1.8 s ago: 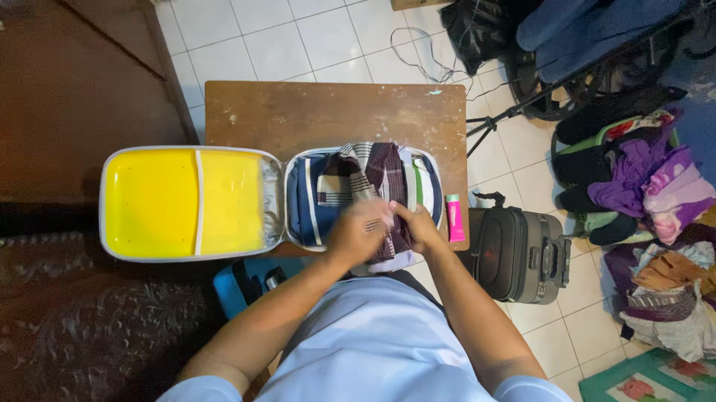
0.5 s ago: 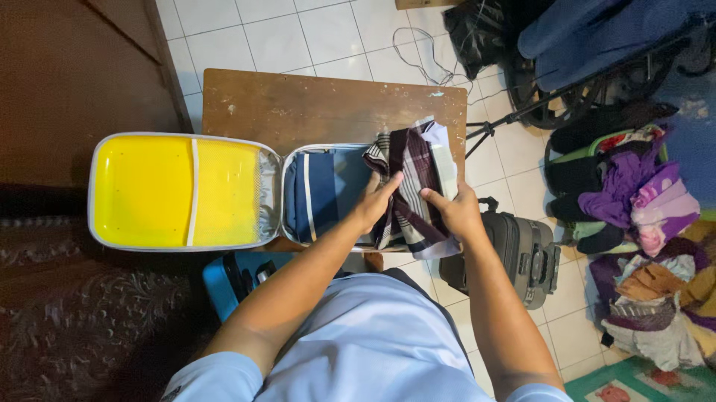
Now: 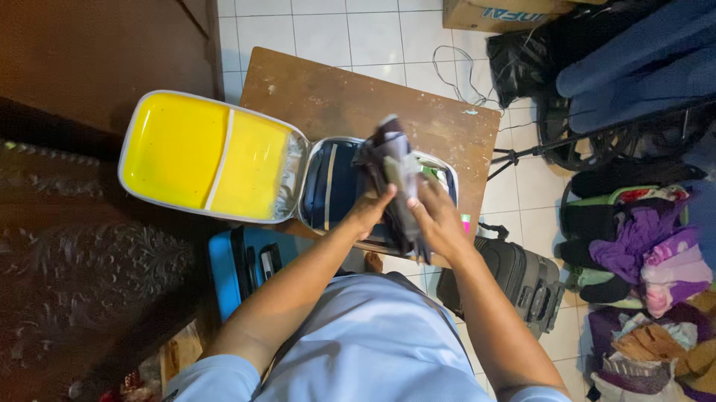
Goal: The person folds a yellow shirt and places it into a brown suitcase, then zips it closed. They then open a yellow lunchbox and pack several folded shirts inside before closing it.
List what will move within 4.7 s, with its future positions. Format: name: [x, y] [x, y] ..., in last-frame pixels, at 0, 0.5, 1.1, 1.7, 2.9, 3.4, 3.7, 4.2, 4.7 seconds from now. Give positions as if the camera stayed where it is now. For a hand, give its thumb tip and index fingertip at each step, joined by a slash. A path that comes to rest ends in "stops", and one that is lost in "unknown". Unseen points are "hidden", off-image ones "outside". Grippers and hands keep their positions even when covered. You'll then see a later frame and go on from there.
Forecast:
maroon striped cloth: [394, 184] [385, 170] [441, 198] [278, 249] hidden hidden hidden hidden hidden
lavender folded shirt: [398, 201] [357, 201] [409, 218] [255, 276] hidden hidden hidden hidden hidden
left hand: [389, 190]/[392, 176] [345, 189]/[375, 190] [421, 198]/[426, 207] [311, 259]/[302, 233] unknown
right hand: [404, 207]/[414, 174] [390, 213]/[408, 173] [438, 234]/[460, 202] [330, 290]/[318, 249] outside outside outside unknown

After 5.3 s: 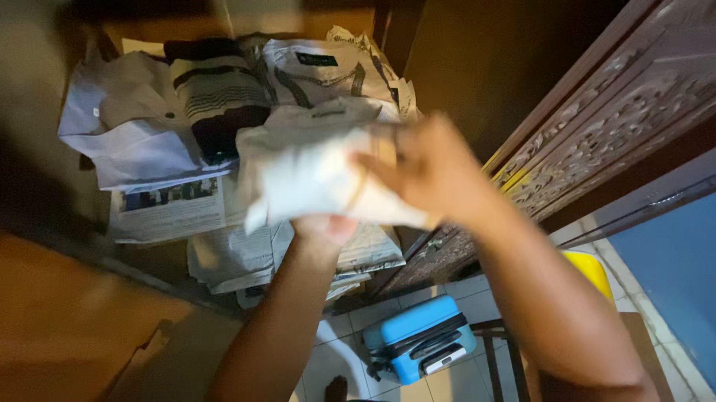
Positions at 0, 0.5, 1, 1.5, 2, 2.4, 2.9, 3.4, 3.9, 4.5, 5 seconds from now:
cream folded shirt: [324, 168] [344, 135] [463, 264] outside outside outside outside outside outside stops
pink tube with green cap: outside outside outside outside outside outside outside outside outside outside [605, 377]
left hand: [287, 155]/[327, 123] [308, 170]/[328, 136] [390, 213]/[438, 211] [529, 347]/[565, 389] outside outside outside outside outside outside/[592, 369] [534, 326]/[543, 293]
right hand: [357, 160]/[350, 145] [333, 210]/[325, 143] [503, 314]/[551, 303] outside outside outside outside outside outside outside [598, 384]/[612, 378]

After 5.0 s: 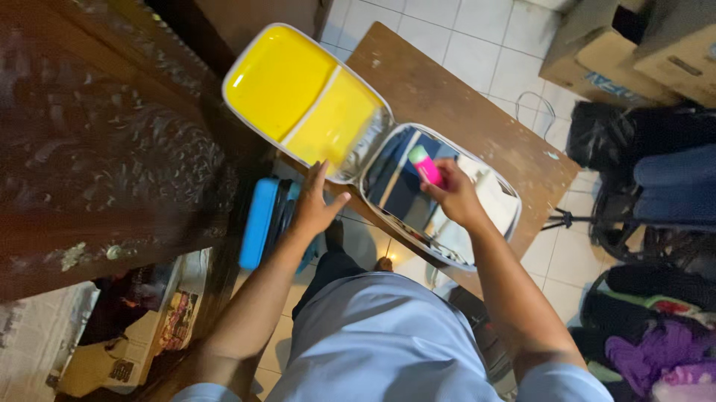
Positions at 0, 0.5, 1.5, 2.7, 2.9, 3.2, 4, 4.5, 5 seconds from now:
small yellow suitcase: [364, 151] [351, 150] [358, 145] [371, 147] [374, 149] [378, 146] [365, 139] [448, 161] [457, 191]
pink tube with green cap: [426, 168] [319, 92] [366, 119] [330, 134] [329, 129] [334, 133] [347, 128] hidden hidden
left hand: [347, 195]/[325, 160] [314, 134]/[304, 122] [317, 128]/[312, 123] [268, 138]/[274, 136] [275, 139]/[281, 139] [275, 136]/[278, 132] [290, 143]/[287, 131] [399, 218]/[400, 174] [438, 248]/[444, 228]
right hand: [424, 185]/[428, 167] [331, 90]/[322, 83] [366, 87]/[372, 88] [340, 152]/[352, 145] [338, 151]/[346, 139] [342, 155]/[354, 145] [343, 155]/[350, 136] [420, 170]/[404, 151] [486, 268]/[453, 253]

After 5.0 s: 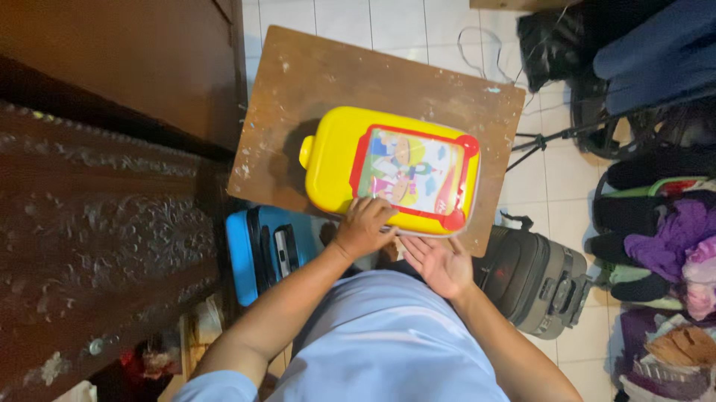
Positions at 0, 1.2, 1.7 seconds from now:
left hand: [395, 230]/[393, 210] [338, 175]/[311, 165] [345, 171]/[320, 157]
right hand: [449, 230]/[415, 227] [454, 138]/[451, 137] [333, 129]/[347, 120]

